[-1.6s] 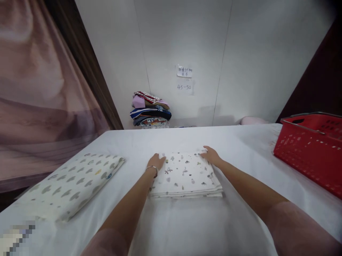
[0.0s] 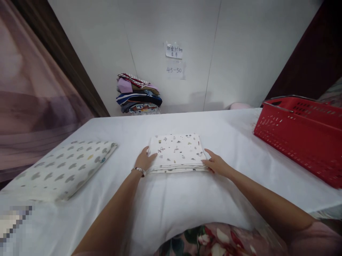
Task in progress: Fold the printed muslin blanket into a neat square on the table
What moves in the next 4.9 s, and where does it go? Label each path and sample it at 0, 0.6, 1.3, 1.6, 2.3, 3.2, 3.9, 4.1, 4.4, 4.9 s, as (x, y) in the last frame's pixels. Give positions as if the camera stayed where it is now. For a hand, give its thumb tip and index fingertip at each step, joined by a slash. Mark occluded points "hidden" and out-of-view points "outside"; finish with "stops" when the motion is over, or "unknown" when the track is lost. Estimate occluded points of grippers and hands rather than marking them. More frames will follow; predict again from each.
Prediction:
folded white muslin blanket with small plant print: (177, 153) (175, 152) (175, 152) (176, 152) (178, 155) (178, 156) (178, 157) (176, 156) (177, 155) (187, 158)
left hand: (155, 154)/(148, 147) (177, 167)/(179, 164) (178, 167)/(180, 164) (177, 167)/(180, 165) (178, 175)/(180, 166) (151, 176)/(149, 164) (149, 181)/(148, 161) (144, 182)/(149, 161) (146, 178)/(157, 165) (149, 162)/(149, 148)
right hand: (203, 161)/(205, 150) (203, 165)/(199, 164) (206, 164)/(201, 165) (206, 165)/(202, 167) (207, 172)/(201, 166) (207, 170)/(203, 163) (211, 169)/(203, 160) (214, 168)/(201, 161) (210, 164)/(198, 161) (218, 144)/(214, 133)

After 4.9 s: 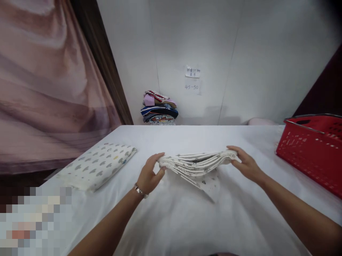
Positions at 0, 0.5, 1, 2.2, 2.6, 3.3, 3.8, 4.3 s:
folded white muslin blanket with small plant print: (198, 169) (192, 181) (187, 182) (188, 183) stops
left hand: (163, 168)/(164, 155) (162, 158)/(162, 160) (161, 162)/(158, 160) stops
right hand: (230, 159)/(226, 148) (212, 154)/(211, 148) (206, 189)/(194, 179) (205, 174)/(195, 163) (207, 154)/(204, 152) (203, 156)/(206, 154) (204, 157)/(204, 158) (204, 153)/(204, 152)

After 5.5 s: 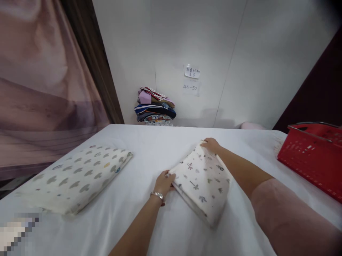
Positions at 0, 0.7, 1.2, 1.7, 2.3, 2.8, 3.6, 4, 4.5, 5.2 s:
folded white muslin blanket with small plant print: (202, 181) (203, 181) (218, 174) (220, 175) stops
left hand: (173, 174)/(171, 171) (176, 171)/(173, 178) (193, 195)/(190, 192) (199, 199)/(199, 201) (196, 164)/(198, 167) (202, 162)/(200, 167) (197, 159)/(196, 161) (196, 155)/(195, 157) (194, 149)/(194, 152) (195, 150)/(193, 155)
right hand: (202, 147)/(203, 145) (228, 172)/(233, 163) (231, 158)/(232, 147) (205, 174)/(201, 167) (237, 163)/(236, 159) (240, 166)/(238, 164) stops

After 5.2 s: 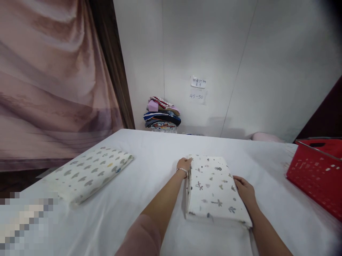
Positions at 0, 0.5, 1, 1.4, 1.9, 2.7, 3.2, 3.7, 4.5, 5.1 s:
left hand: (191, 159)/(189, 163) (192, 160)/(191, 160) (191, 158)/(189, 159) (192, 159)/(191, 160) (192, 159)/(190, 162) (196, 183)/(190, 189) (192, 180)/(190, 188) (193, 184)/(191, 190) (195, 189)/(192, 192) (198, 188)/(194, 189)

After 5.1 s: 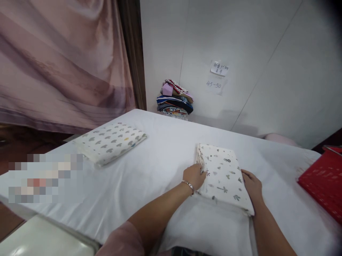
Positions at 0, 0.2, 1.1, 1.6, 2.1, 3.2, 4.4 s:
folded white muslin blanket with small plant print: (223, 177) (222, 177) (221, 178) (221, 178) (218, 176) (218, 175) (216, 173)
left hand: (205, 173)/(201, 173) (206, 173)/(202, 172) (202, 170)/(197, 169) (203, 172)/(197, 175) (198, 166)/(195, 170) (197, 168)/(194, 166) (201, 181)/(195, 177)
right hand: (242, 173)/(241, 171) (242, 174)/(241, 172) (242, 174)/(241, 171) (242, 174)/(241, 171) (242, 173)/(240, 171) (208, 161)/(207, 152) (218, 186)/(215, 172)

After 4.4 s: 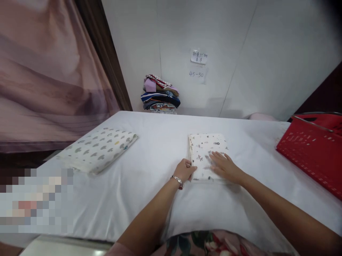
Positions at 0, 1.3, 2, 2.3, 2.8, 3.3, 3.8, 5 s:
left hand: (197, 166)/(191, 164) (200, 169)/(200, 170) stops
right hand: (212, 167)/(208, 155) (199, 137)/(195, 136) (192, 136)/(192, 137) (192, 135)/(190, 136) stops

